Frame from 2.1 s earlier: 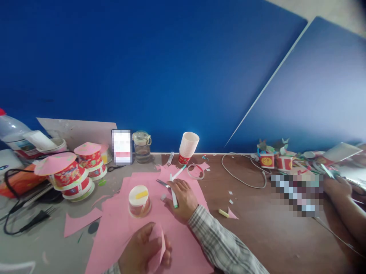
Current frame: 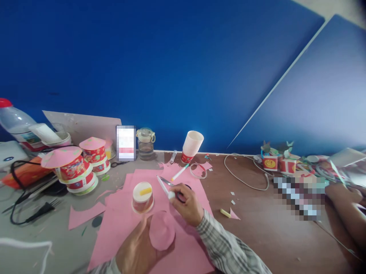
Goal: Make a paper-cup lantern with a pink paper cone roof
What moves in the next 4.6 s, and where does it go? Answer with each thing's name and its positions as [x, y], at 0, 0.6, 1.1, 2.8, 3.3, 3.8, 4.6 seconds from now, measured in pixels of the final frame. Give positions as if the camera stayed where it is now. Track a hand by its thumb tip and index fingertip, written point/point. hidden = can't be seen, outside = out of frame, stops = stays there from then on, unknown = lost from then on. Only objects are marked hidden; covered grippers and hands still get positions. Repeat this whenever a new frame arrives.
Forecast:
pink paper cone: [162, 231] [154, 231] [156, 229] hidden hidden hidden [158, 228]
glue stick with white base: [171, 196] [154, 225] [157, 220] [162, 206] [156, 216] [161, 209] [158, 214]
left hand: [145, 217]/[157, 210] [140, 211]/[156, 207] [139, 212]/[160, 202] unknown
right hand: [171, 197]/[169, 193] [153, 228]/[157, 227] [157, 219]/[160, 223] [162, 207]/[163, 208] [155, 217]/[161, 218] [160, 211]/[163, 212] [159, 214]/[160, 217]

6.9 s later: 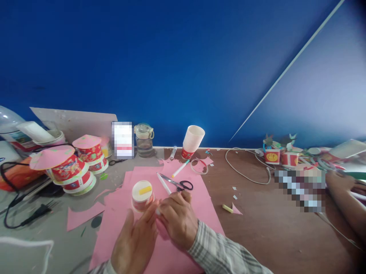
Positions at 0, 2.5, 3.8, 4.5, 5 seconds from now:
pink paper cone: [162, 228] [162, 224] [159, 235] [164, 219] [158, 235]
glue stick with white base: [158, 212] [160, 207] [155, 218] [163, 205] [154, 218]
left hand: [130, 210]/[156, 200] [130, 219]/[154, 204] [135, 219]/[157, 209] [133, 219]/[156, 204] [137, 212]/[159, 212]
right hand: [158, 212]/[160, 214] [160, 207]/[162, 208] [156, 217]/[159, 218] [164, 206]/[165, 209] [156, 220]/[157, 224]

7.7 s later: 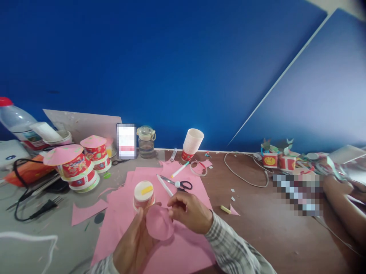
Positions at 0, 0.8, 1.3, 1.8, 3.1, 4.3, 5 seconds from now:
pink paper cone: [160, 222] [174, 198] [173, 199] [154, 170] [141, 192] stops
short upside-down paper cup: [144, 196] [144, 196] [144, 196] [143, 198] [142, 203] hidden hidden
yellow glue cap: [147, 190] [149, 189] [148, 186] [127, 192] hidden hidden hidden
left hand: [140, 211]/[156, 203] [153, 195]/[153, 190] [146, 187]/[148, 185] [138, 205]/[134, 185] [144, 206]/[143, 187] [140, 206]/[144, 190] [143, 206]/[143, 191]
right hand: [167, 210]/[169, 208] [181, 193]/[186, 198] [181, 191]/[184, 197] [162, 169]/[163, 173] [139, 194]/[143, 170] [137, 198]/[139, 177] [137, 200]/[132, 185]

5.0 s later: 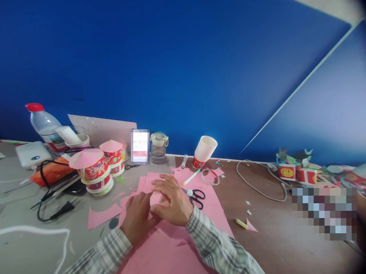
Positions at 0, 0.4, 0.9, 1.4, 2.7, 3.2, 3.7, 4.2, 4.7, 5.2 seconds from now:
left hand: [156, 213]/[156, 197] [159, 216]/[154, 206] [157, 214]/[155, 201] [153, 213]/[156, 196] [154, 211]/[156, 206] [155, 212]/[156, 206] [160, 215]/[156, 200] [155, 213]/[155, 196] [155, 213]/[156, 197] [155, 213]/[155, 202]
right hand: [152, 207]/[148, 191] [152, 203]/[149, 190] [158, 200]/[150, 185] [150, 207]/[152, 187] [154, 197]/[154, 182] [158, 195]/[151, 190] [155, 199]/[155, 184] [149, 206]/[151, 186] [150, 205]/[151, 186] [151, 203]/[148, 197]

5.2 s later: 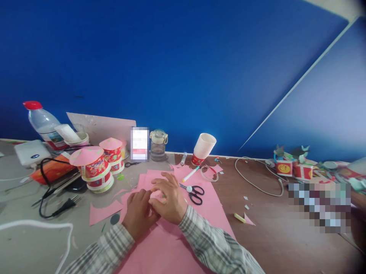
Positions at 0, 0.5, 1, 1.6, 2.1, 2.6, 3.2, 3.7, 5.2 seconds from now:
white marker with green end: hidden [179, 193] [179, 191] [194, 184] [190, 192] [184, 195] [185, 190] [194, 193] [188, 225]
left hand: [156, 209]/[156, 198] [162, 210]/[155, 193] [163, 213]/[153, 200] [162, 214]/[156, 198] [162, 215]/[157, 203] [167, 220]/[156, 194] [169, 215]/[159, 194] [166, 211]/[158, 194] [164, 212]/[157, 204]
right hand: [151, 199]/[149, 193] [185, 182]/[184, 179] [178, 196]/[179, 189] [199, 187]/[189, 181] [187, 200]/[185, 193] [173, 211]/[173, 195] [176, 201]/[176, 189] [187, 200]/[185, 191] [179, 229]/[174, 218]

